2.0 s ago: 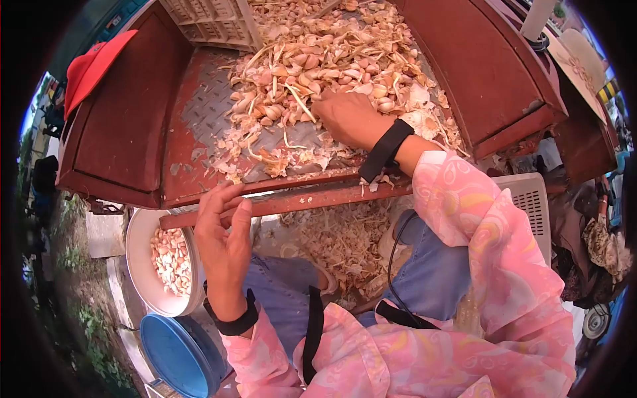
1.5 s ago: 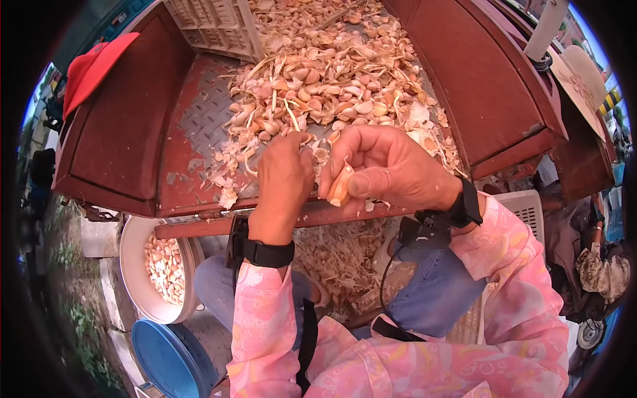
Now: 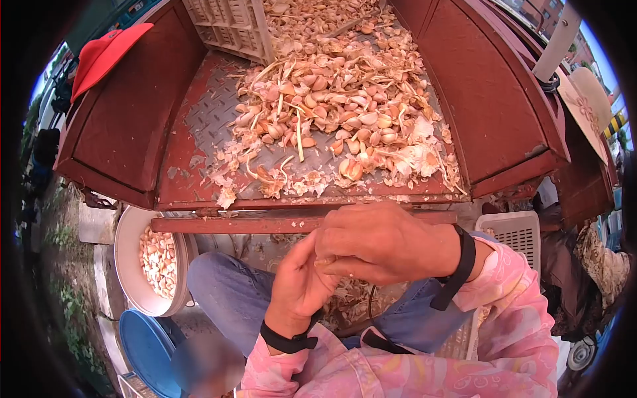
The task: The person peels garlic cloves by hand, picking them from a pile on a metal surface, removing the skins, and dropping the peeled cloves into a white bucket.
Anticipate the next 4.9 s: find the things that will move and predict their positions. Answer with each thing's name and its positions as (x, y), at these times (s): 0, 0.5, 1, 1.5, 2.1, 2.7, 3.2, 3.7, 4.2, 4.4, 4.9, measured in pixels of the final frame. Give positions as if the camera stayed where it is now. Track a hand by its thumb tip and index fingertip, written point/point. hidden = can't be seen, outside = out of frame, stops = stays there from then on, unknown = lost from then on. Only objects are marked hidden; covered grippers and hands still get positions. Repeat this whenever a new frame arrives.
pale garlic clove: (308, 142) (308, 143) (311, 164) (315, 196) (311, 213) (298, 221) (321, 248) (392, 326) (267, 214) hidden hidden
left hand: (318, 239)/(334, 222) (122, 249)/(118, 241) (294, 188)/(294, 173) (310, 196)/(309, 186) outside outside (307, 150)/(311, 139) (310, 168)/(311, 160) (216, 342)/(220, 317) outside outside
right hand: (332, 269)/(332, 252) (341, 149)/(329, 145) (299, 209)/(285, 184) (326, 202)/(324, 187) (319, 222)/(308, 210) (309, 227)/(297, 216) outside (387, 318)/(370, 302) (272, 219)/(270, 214) (146, 231)/(134, 201) (293, 194)/(278, 182)

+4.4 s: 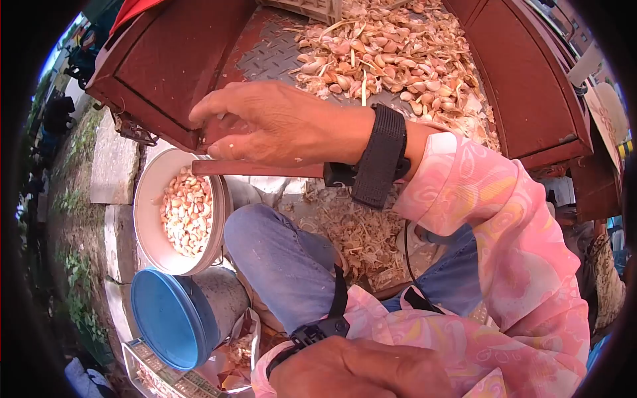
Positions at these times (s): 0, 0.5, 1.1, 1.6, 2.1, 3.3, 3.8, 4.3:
large papery garlic piece: hidden (392, 144) (406, 129) (415, 118) (428, 142) (405, 157) (376, 179) hidden
left hand: outside outside (188, 189)/(184, 177) (421, 116)/(413, 108) (409, 131)/(410, 136) (392, 146)/(404, 147) (365, 156)/(383, 151) (163, 222)/(156, 213)
right hand: (220, 150)/(205, 116) (378, 136)/(362, 124) (435, 159)/(431, 148) (424, 131)/(417, 114) (442, 150)/(423, 131) (411, 158)/(407, 151) (428, 135)/(432, 133) (203, 190)/(201, 151)

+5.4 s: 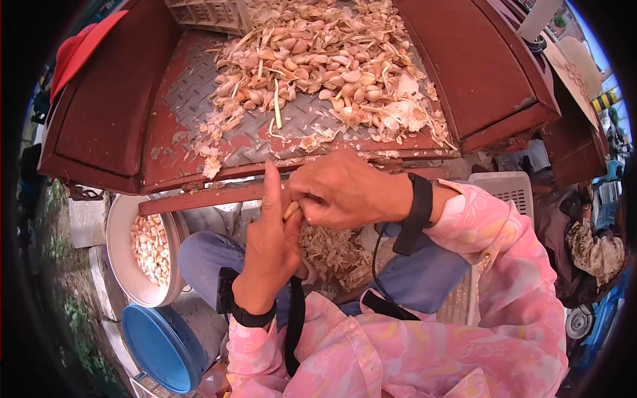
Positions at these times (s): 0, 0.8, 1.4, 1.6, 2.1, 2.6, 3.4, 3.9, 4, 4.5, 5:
white-skinned garlic clove: hidden hidden (305, 129) (302, 128) (263, 140) (280, 167) (288, 172) (285, 171) (281, 169) (309, 183) (277, 162)
left hand: (299, 211)/(268, 161) (157, 221)/(151, 206) (317, 132)/(314, 119) (304, 133)/(310, 122) (255, 143)/(267, 137) (283, 168)/(280, 147) (298, 177)/(285, 161) (297, 170)/(284, 161) (296, 171)/(281, 162) (318, 189)/(310, 177) (283, 163)/(280, 147)
right hand: (310, 201)/(303, 192) (339, 118)/(338, 111) (312, 122)/(314, 116) (308, 125)/(305, 118) (300, 216)/(292, 207) (298, 166)/(297, 151) (305, 155)/(307, 162) (312, 232)/(316, 210) (316, 203)/(325, 185) (320, 184)/(317, 175) (311, 137)/(311, 152)

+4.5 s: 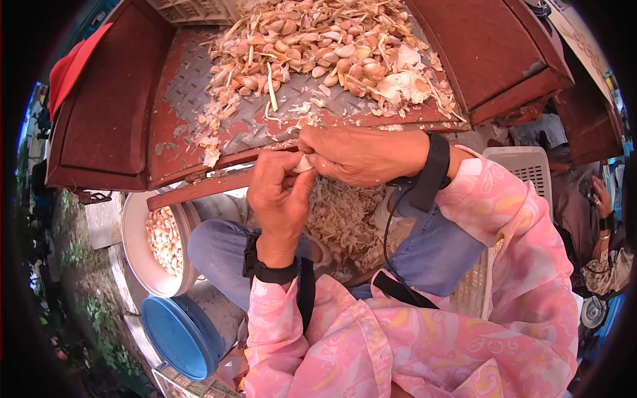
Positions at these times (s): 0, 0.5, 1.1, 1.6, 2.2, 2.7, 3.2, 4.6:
white-skinned garlic clove: (304, 164) (267, 145) (286, 150) hidden hidden hidden hidden hidden
pinkish white garlic clove: hidden (328, 134) (316, 118) (307, 108) (268, 127) (305, 250) hidden (414, 93)
left hand: (313, 169)/(304, 157) (272, 145)/(270, 129) (271, 149)/(275, 137) outside outside (158, 213)/(154, 200) (326, 77)/(322, 65) (293, 103)/(305, 92)
right hand: (314, 164)/(312, 155) (299, 117)/(302, 132) (292, 136)/(295, 138) (301, 111)/(289, 111) (266, 121)/(265, 117) (313, 241)/(295, 238) (478, 371)/(442, 393) (401, 55)/(381, 61)

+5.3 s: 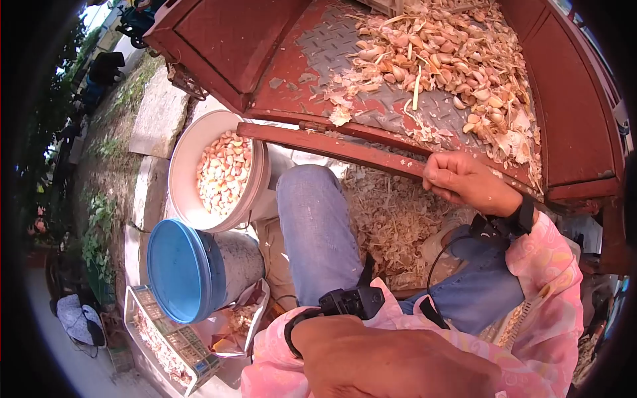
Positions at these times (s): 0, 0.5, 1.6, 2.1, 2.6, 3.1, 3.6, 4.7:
cream garlic clove: (404, 176) (232, 329) (200, 157) hidden hidden hidden hidden hidden
pink garlic clove: hidden hidden hidden hidden hidden hidden (464, 96) (459, 122)
left hand: outside (193, 309)/(261, 313) (194, 158)/(201, 155) (168, 254)/(168, 251) (443, 130)/(452, 135) (457, 109)/(458, 104) (469, 108)/(467, 102) (163, 243)/(162, 235)
right hand: (429, 168)/(430, 186) (224, 164)/(231, 151) (450, 197)/(447, 199) (491, 124)/(488, 112) (457, 160)/(457, 151) (502, 109)/(504, 100) (480, 119)/(481, 109) (476, 116)/(476, 107)

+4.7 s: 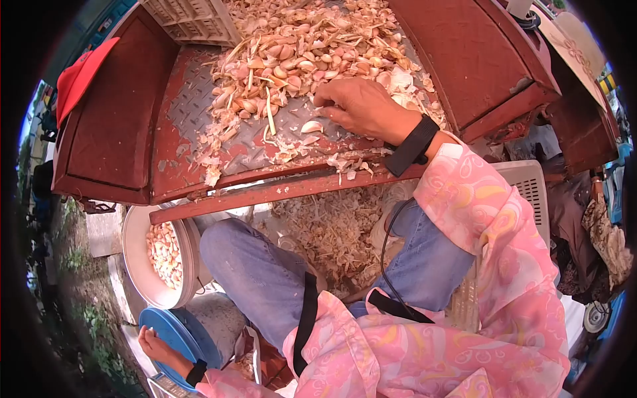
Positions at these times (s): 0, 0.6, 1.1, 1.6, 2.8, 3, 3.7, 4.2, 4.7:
pink garlic clove: (313, 126) (292, 172) (284, 176) hidden hidden hidden hidden hidden hidden
garlic clove with ragged skin: hidden hidden hidden hidden hidden (266, 138) (297, 131) (328, 126) hidden
small pale garlic clove: hidden hidden hidden hidden hidden hidden hidden (303, 130) (287, 186)
left hand: (146, 331)/(143, 326) (274, 170)/(274, 158) (266, 180)/(281, 169) outside (209, 186)/(205, 174) (233, 164)/(235, 154) (315, 113)/(322, 106) (297, 145)/(293, 134) (293, 191)/(291, 178)
right hand: (328, 109)/(325, 101) (298, 174)/(290, 163) (292, 167)/(296, 164) (318, 101)/(315, 93) (282, 126)/(277, 122) (274, 139)/(267, 130) (532, 321)/(502, 339) (332, 118)/(327, 122) (302, 152)/(322, 148)

